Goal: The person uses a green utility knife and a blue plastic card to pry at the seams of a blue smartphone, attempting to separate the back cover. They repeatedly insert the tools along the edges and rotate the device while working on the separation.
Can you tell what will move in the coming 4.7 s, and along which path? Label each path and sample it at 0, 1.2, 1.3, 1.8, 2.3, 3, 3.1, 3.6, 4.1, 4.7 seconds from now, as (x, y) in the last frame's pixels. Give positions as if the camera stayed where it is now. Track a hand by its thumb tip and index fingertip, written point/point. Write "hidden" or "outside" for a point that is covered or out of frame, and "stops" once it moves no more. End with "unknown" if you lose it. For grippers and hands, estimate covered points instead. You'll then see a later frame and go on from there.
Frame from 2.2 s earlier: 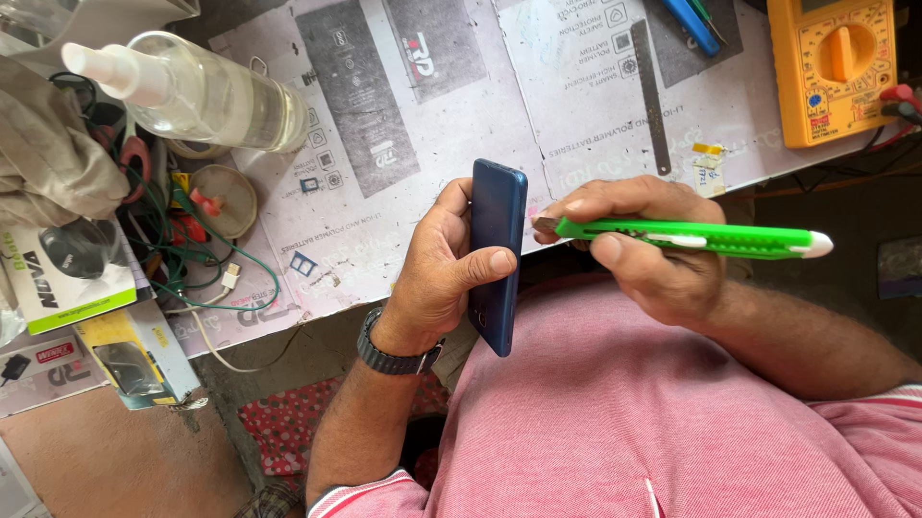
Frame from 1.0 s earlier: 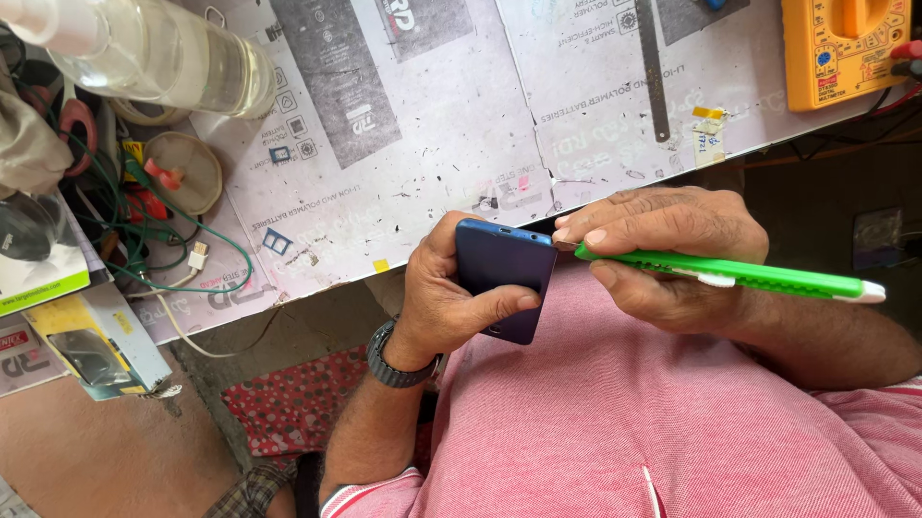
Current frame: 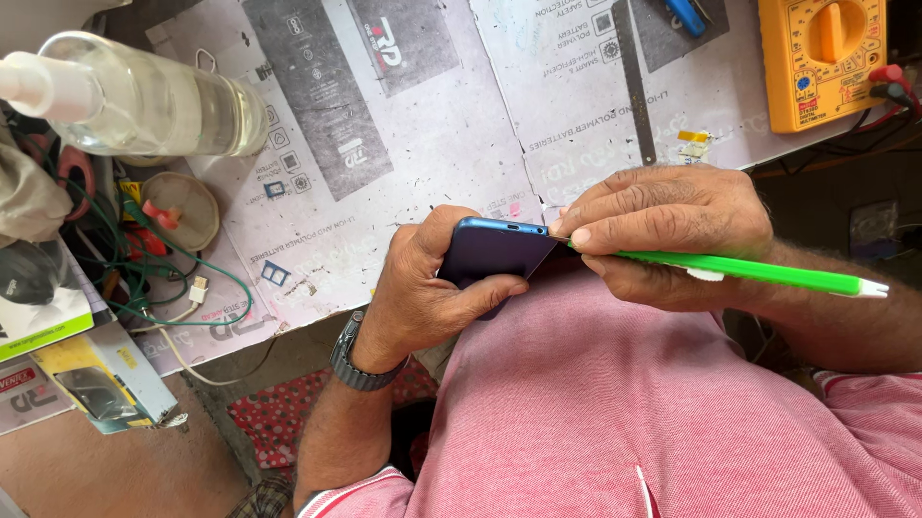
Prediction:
blue smartphone: (497, 260) (469, 265) (469, 259) (484, 258) (455, 245) (476, 166) (473, 176) (408, 141) (390, 187) (426, 162)
green utility knife: (723, 266) (796, 204) (701, 175) (543, 106) (543, 116) (659, 52) stops
left hand: (523, 290)/(498, 240) (499, 276)/(474, 224) (489, 255)/(471, 214) (490, 231)/(474, 207) (440, 209)/(447, 175) (377, 191)/(405, 166) (355, 156)/(393, 176) (301, 187)/(406, 75) (261, 180)/(323, 83) (358, 116)/(365, 34)
right hand: (588, 248)/(585, 234) (642, 196)/(647, 163) (649, 152)/(616, 135) (481, 194)/(492, 179) (546, 170)/(554, 109) (559, 173)/(534, 135) (533, 208)/(505, 176) (411, 314)/(376, 160) (455, 277)/(468, 157) (513, 255)/(501, 226)

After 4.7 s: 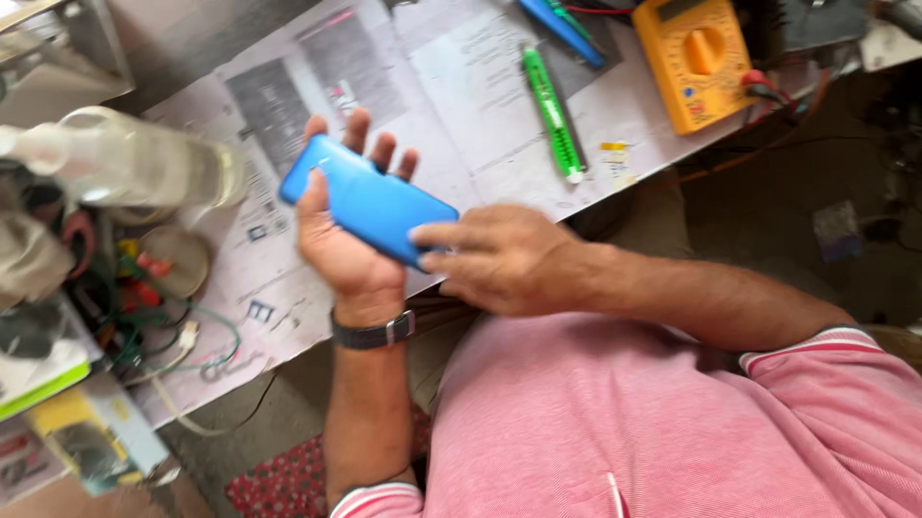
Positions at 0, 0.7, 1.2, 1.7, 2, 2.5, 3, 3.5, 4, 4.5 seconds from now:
blue smartphone: (370, 201) (381, 174) (389, 175) (389, 167) (385, 166) (401, 148) (387, 143) (373, 143) (343, 173) (338, 192)
green utility knife: (550, 111) (550, 111) (550, 111) (550, 111) (550, 111) (550, 111) (550, 111) (550, 111) (550, 111) (527, 110)
left hand: (313, 173)/(314, 119) (317, 139)/(353, 100) (343, 139)/(357, 101) (352, 132)/(361, 94) (351, 131)/(360, 93) (368, 113)/(374, 80) (354, 114)/(360, 76) (314, 115)/(330, 95) (273, 159)/(281, 135) (269, 183)/(277, 163)
right hand: (454, 267)/(436, 239) (601, 45)/(596, 52) unknown

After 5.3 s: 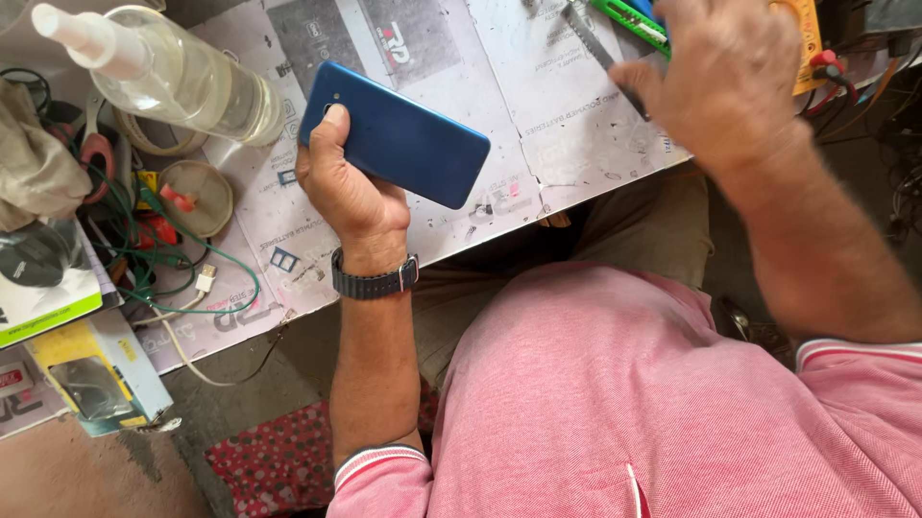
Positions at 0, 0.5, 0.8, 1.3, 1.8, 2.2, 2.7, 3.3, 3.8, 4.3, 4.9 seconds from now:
blue smartphone: (395, 134) (400, 137) (402, 136) (410, 140) (418, 151) (466, 129) (450, 146) (517, 152) (527, 149) (498, 148) (504, 143)
blue and black pry card with metal blade: hidden hidden (704, 40) (596, 119) (497, 97) (547, 68) (525, 76) (536, 75) (590, 60) (674, 19) (666, 81)
left hand: (335, 115)/(340, 97) (344, 118)/(346, 102) (348, 117)/(352, 100) (340, 130)/(348, 108) (370, 181)/(364, 155) (380, 317)/(274, 265) (366, 284)/(280, 196) (497, 188)/(486, 74) (545, 182)/(521, 126) (515, 147)/(525, 129) (523, 144)/(519, 122)
right hand: (622, 66)/(662, 11) (674, 81)/(689, 32) (739, 81)/(745, 77) (592, 147)/(563, 129) (479, 135)/(479, 102) (520, 116)/(524, 85) (505, 128)/(507, 89) (514, 127)/(503, 97) (554, 118)/(555, 79) (630, 69)/(625, 60) (589, 102)/(609, 77)

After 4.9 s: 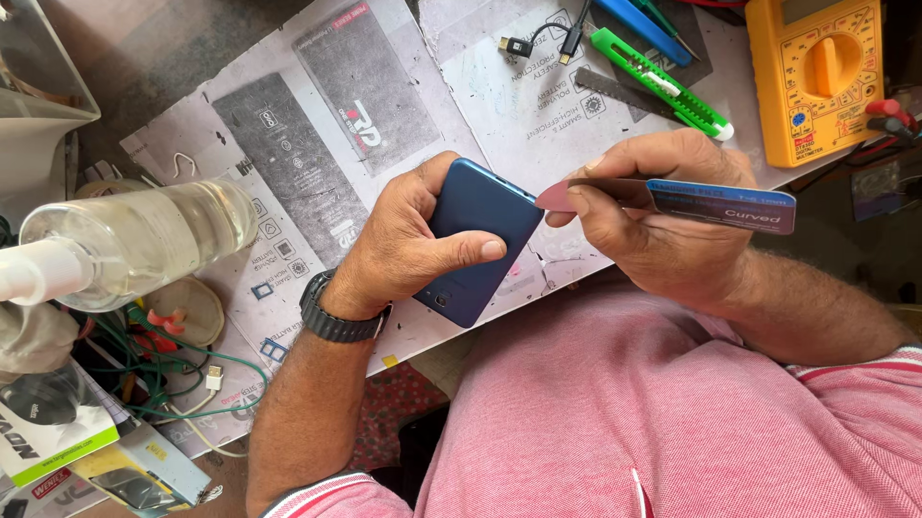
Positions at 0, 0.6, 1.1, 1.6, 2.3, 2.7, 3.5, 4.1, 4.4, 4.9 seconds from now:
blue smartphone: (477, 242) (477, 241) (480, 238) (479, 238) (476, 237) (464, 228) (488, 241) (484, 241) (483, 239) (497, 246)
blue and black pry card with metal blade: (670, 200) (630, 236) (624, 221) (632, 218) (633, 216) (589, 157) (533, 167) stops
left hand: (499, 249)/(493, 203) (504, 244)/(490, 201) (509, 238)/(489, 193) (508, 237)/(487, 192) (503, 235)/(486, 215) (473, 212)/(462, 164) (463, 235)/(413, 172) (468, 240)/(427, 200) (466, 239)/(428, 198) (480, 244)/(424, 191)
right hand: (573, 195)/(595, 170) (557, 200)/(578, 185) (558, 197)/(559, 178) (565, 193)/(554, 181) (566, 196)/(568, 182) (576, 212)/(590, 142) (519, 303)/(445, 192) (516, 307)/(457, 197) (517, 303)/(462, 193) (538, 294)/(464, 222)

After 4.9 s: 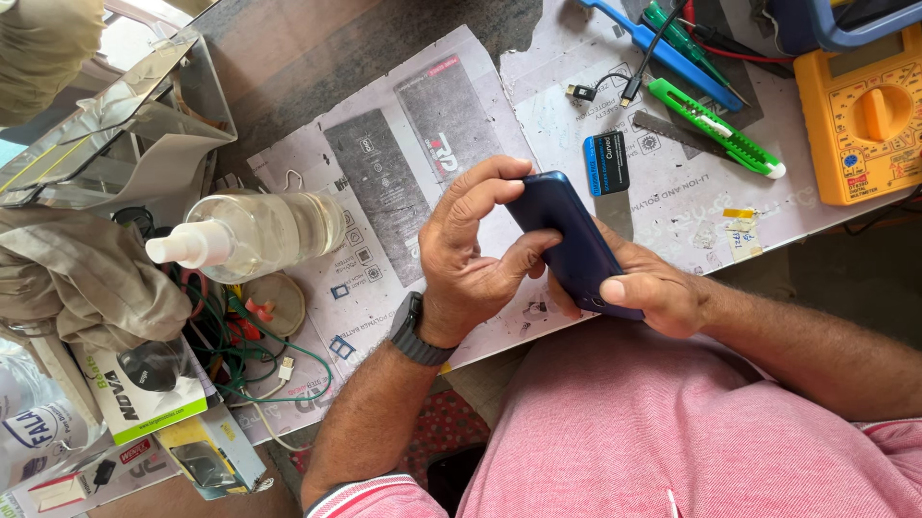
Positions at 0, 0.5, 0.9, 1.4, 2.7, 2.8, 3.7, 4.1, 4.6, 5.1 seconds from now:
blue smartphone: (573, 246) (574, 249) (574, 246) (566, 251) (606, 329) (604, 334) (584, 359) (584, 359) (552, 369) (519, 330)
left hand: (560, 242)/(520, 189) (561, 242)/(523, 195) (562, 240)/(535, 192) (540, 241)/(525, 194) (601, 352)/(569, 335) (600, 355)/(572, 340) (596, 388)/(523, 311) (586, 375)/(521, 310) (525, 352)/(498, 324) (534, 347)/(464, 262)
right hand: (610, 290)/(540, 234) (609, 295)/(542, 240) (606, 292)/(540, 229) (600, 295)/(519, 217) (660, 342)/(555, 299) (653, 345)/(556, 302) (614, 336)/(547, 337) (615, 339)/(550, 348) (579, 413)/(516, 315) (539, 391)/(504, 290)

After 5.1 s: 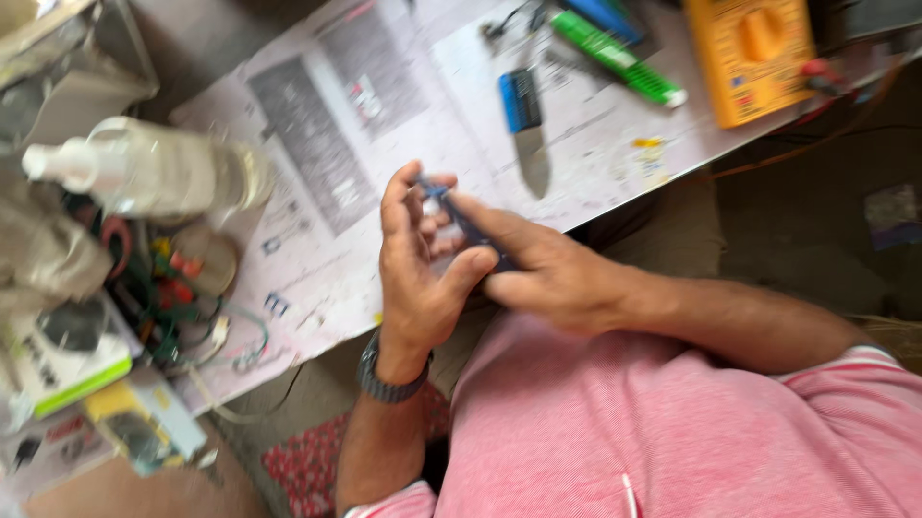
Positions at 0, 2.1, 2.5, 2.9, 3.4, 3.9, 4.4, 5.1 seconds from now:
blue smartphone: (468, 230) (428, 167) (464, 168) (484, 164) (488, 143) (495, 134) (508, 144) (504, 152)
green utility knife: (618, 59) hidden (635, 32) (654, 46) (656, 54) (661, 43) (676, 19) (666, 40)
left hand: (482, 245)/(414, 166) (442, 137)/(434, 107) (469, 128)/(469, 99) (488, 131)/(494, 121) (497, 109)/(500, 105) (511, 110)/(507, 101) (533, 130)/(523, 118) (534, 136)/(519, 130)

